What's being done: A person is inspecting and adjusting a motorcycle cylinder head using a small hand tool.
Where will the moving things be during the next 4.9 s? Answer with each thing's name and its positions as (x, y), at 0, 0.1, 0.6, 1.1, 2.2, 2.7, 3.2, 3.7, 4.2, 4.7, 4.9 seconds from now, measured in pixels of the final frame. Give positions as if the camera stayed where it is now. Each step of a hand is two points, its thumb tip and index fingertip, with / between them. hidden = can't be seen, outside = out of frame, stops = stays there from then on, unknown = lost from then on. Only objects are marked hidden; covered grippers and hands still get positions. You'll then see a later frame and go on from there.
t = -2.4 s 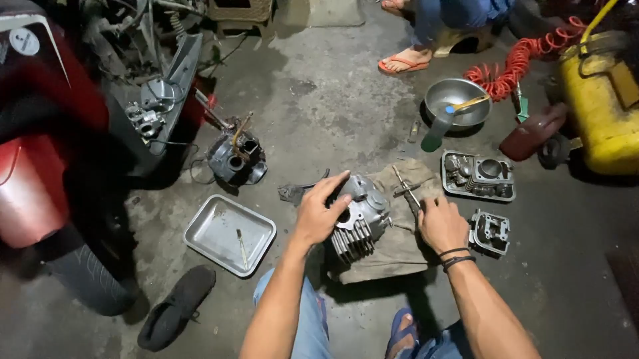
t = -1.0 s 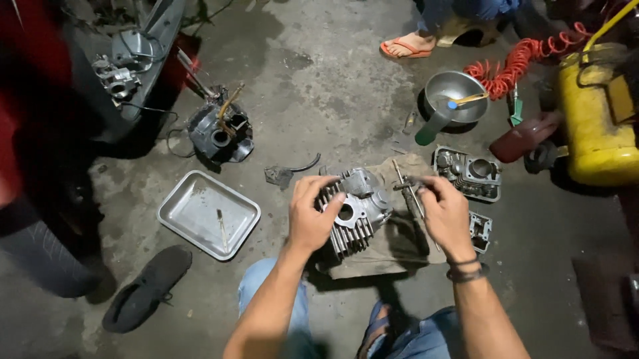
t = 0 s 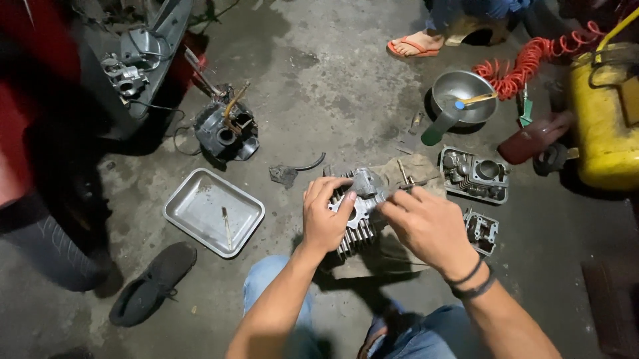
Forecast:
small dark grey abrasive scrubbing piece: (378, 199) (374, 197) (384, 206) (377, 209) (438, 220) (425, 221) (432, 226) (433, 224) (420, 232) (402, 242) (407, 235)
left hand: (355, 193)/(353, 183) (356, 193)/(354, 183) (357, 193)/(353, 183) (359, 194)/(355, 183) (429, 254)/(423, 239) (418, 250)/(412, 242) (419, 254)/(414, 246) (422, 263)/(424, 248) (414, 252)/(418, 236) (397, 247)/(399, 239) (399, 247)/(401, 240)
right hand: (387, 210)/(389, 212) (384, 204)/(385, 208) (393, 210)/(393, 203) (381, 213)/(385, 214) (441, 214)/(431, 211) (425, 236)/(422, 225) (435, 239)/(430, 213) (439, 230)/(431, 209) (428, 230)/(417, 213) (423, 245)/(428, 211) (415, 241)/(408, 228)

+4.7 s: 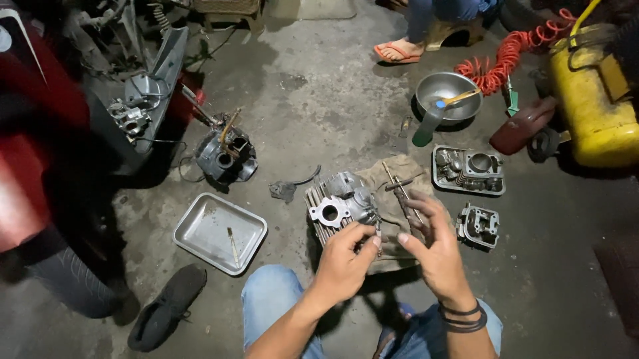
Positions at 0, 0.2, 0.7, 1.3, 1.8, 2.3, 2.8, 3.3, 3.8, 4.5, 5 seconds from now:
small dark grey abrasive scrubbing piece: (379, 236) (386, 230) (392, 224) (388, 229) (397, 205) (379, 204) (377, 201) (385, 199) (385, 204) (389, 206) (395, 206)
left hand: (374, 242)/(377, 235) (377, 241)/(379, 235) (387, 251)/(387, 248) (388, 255)/(388, 250) (325, 229)/(324, 217) (333, 221)/(322, 201) (332, 220)/(320, 201) (330, 220)/(319, 200) (330, 223)/(319, 204) (334, 223)/(323, 202) (340, 229)/(323, 203)
right hand: (401, 238)/(404, 205) (396, 235)/(388, 224) (395, 233)/(395, 219) (393, 234)/(390, 229) (393, 213)/(397, 207) (378, 208)/(392, 207) (383, 208)/(387, 204) (392, 205)/(395, 202) (389, 210)/(393, 206) (395, 208)/(400, 205) (395, 212)/(400, 208)

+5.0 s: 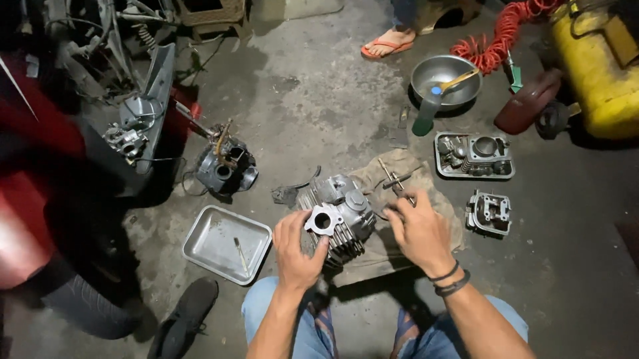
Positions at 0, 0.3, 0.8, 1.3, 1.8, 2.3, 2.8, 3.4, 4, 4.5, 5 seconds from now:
finned silver motorcycle cylinder head: (336, 218) (334, 217) (335, 217) (334, 213) (330, 199) (326, 198) stops
small dark grey abrasive scrubbing piece: (387, 207) (382, 205) (386, 199) (385, 203) (381, 187) (369, 186) (368, 189) (362, 195) (363, 189) stops
left hand: (330, 236)/(311, 212) (326, 234)/(309, 210) (347, 263)/(306, 210) (334, 231)/(302, 190) (324, 187)/(301, 158) stops
right hand: (387, 214)/(393, 209) (381, 207)/(388, 205) (388, 206)/(391, 199) (389, 204)/(387, 200) (380, 191)/(383, 188) (370, 187)/(374, 186) (372, 191)/(374, 187) (365, 196)/(372, 198) (363, 192)/(373, 199) (362, 191)/(367, 192) (361, 195)/(365, 193)

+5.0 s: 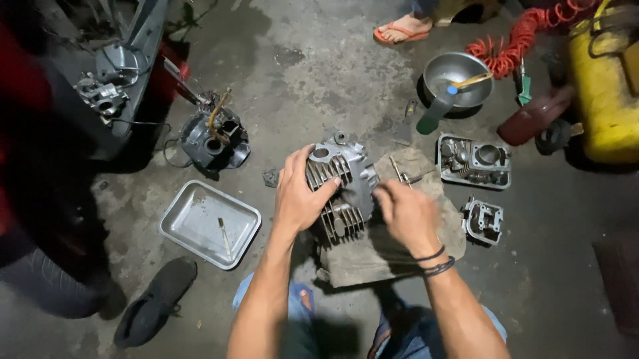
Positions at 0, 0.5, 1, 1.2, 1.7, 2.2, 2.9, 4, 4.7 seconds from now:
small dark grey abrasive scrubbing piece: (376, 186) (377, 185) (386, 188) (380, 192) (378, 194) (378, 198) (378, 195) (394, 188) (378, 212)
right hand: (379, 194)/(382, 191) (379, 192)/(384, 190) (391, 195)/(395, 192) (382, 201)/(387, 199) (379, 200)/(389, 203) (378, 204)/(387, 208) (379, 201)/(384, 199) (398, 190)/(403, 193) (384, 216)/(387, 213)

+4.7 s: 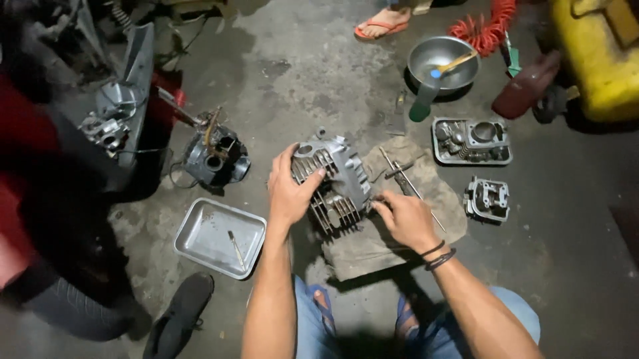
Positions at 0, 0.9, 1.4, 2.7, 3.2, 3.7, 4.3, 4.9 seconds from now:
small dark grey abrasive scrubbing piece: (372, 201) (395, 181) (404, 181) (360, 163) (362, 171) (348, 175) (348, 171) (349, 176)
left hand: (325, 172)/(299, 143) (321, 165)/(295, 138) (314, 160)/(288, 138) (335, 180)/(306, 154) (331, 161)/(302, 135) stops
right hand: (378, 205)/(382, 202) (397, 190)/(399, 182) (402, 190)/(402, 189) (363, 167)/(365, 165) (362, 175)/(365, 167) (346, 175)/(358, 176) (348, 173)/(360, 176) (350, 178)/(362, 181)

